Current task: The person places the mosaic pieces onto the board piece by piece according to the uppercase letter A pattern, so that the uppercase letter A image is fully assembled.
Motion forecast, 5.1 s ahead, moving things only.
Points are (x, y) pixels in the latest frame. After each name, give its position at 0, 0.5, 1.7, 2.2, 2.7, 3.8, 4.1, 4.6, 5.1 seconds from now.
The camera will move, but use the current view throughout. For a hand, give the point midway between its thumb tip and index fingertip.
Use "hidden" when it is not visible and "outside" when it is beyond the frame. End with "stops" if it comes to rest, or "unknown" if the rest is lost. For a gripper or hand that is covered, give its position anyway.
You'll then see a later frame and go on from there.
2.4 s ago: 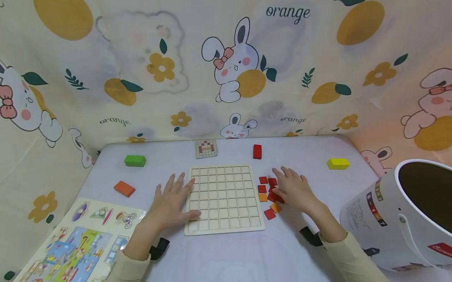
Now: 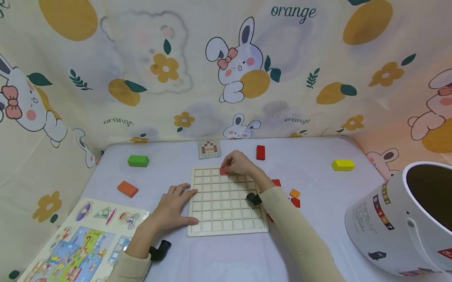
red square mosaic tile: (277, 183) (277, 183) (276, 184) (276, 179) (225, 171) (215, 179) stops
right hand: (227, 169) (249, 170) (277, 182) (276, 180) (227, 171) (217, 177) (232, 171) (268, 179) (268, 180)

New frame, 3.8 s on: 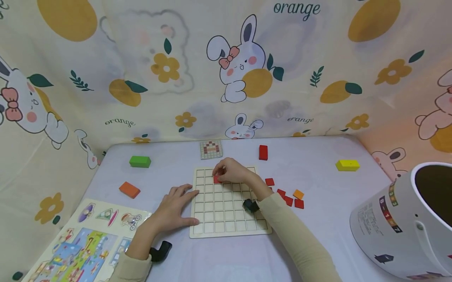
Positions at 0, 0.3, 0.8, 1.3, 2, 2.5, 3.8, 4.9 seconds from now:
red square mosaic tile: (270, 182) (270, 182) (270, 182) (272, 182) (242, 174) (235, 178) stops
right hand: (219, 177) (235, 172) (271, 180) (271, 181) (244, 173) (237, 175) (295, 198) (291, 206)

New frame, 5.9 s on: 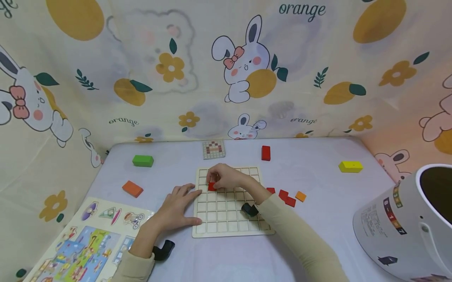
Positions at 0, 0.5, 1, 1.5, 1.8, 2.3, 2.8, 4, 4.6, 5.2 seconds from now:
red square mosaic tile: (271, 190) (271, 190) (271, 190) (271, 190) (271, 192) (268, 189) (218, 190) (212, 197) stops
right hand: (215, 185) (214, 184) (260, 181) (272, 188) (272, 188) (268, 183) (222, 186) (231, 186) (285, 191) (284, 193)

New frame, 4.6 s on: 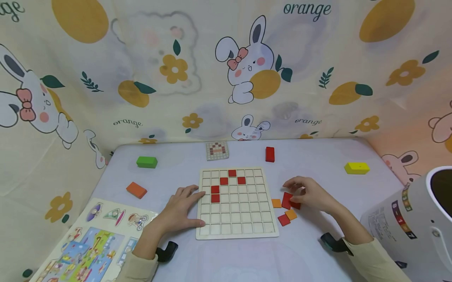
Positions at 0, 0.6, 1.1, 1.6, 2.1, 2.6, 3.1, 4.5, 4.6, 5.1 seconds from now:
red square mosaic tile: (287, 197) (288, 196) (287, 192) (226, 195) (217, 204) (217, 206) stops
right hand: (289, 192) (288, 194) (286, 191) (228, 195) (219, 204) (223, 213) (223, 223) (296, 205) (296, 206) (293, 202)

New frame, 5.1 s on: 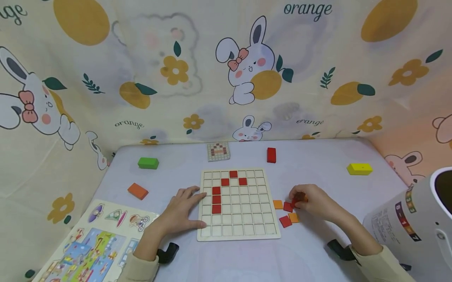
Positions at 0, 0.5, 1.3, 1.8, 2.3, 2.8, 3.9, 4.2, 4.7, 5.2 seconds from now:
red square mosaic tile: (297, 199) (252, 190) stops
red square mosaic tile: (288, 207) (288, 207) (288, 207) (288, 207) (288, 207) (289, 206) (254, 198) stops
right hand: (295, 203) (255, 188) (256, 187) (279, 196) (288, 204) (289, 201) (256, 195) (260, 195) (283, 214) (285, 221)

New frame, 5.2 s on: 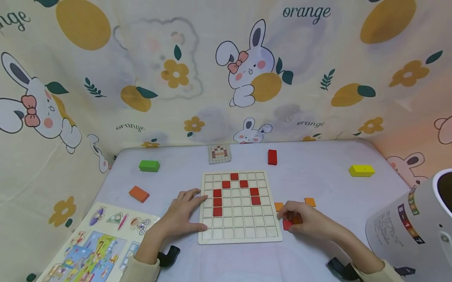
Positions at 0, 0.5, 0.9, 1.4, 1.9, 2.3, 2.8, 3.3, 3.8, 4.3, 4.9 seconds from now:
red square mosaic tile: (287, 224) (287, 224) (287, 227) (290, 228) (285, 224) (261, 207) (257, 210) stops
orange square mosaic tile: (310, 202) (310, 202) (310, 202) (310, 202) (310, 202) (310, 202) (310, 202) (310, 202) (310, 202) (311, 204) (246, 196)
right hand: (286, 223) (286, 224) (285, 225) (289, 230) (285, 226) (263, 206) (259, 208) (276, 198) (315, 198) (310, 202) (247, 194)

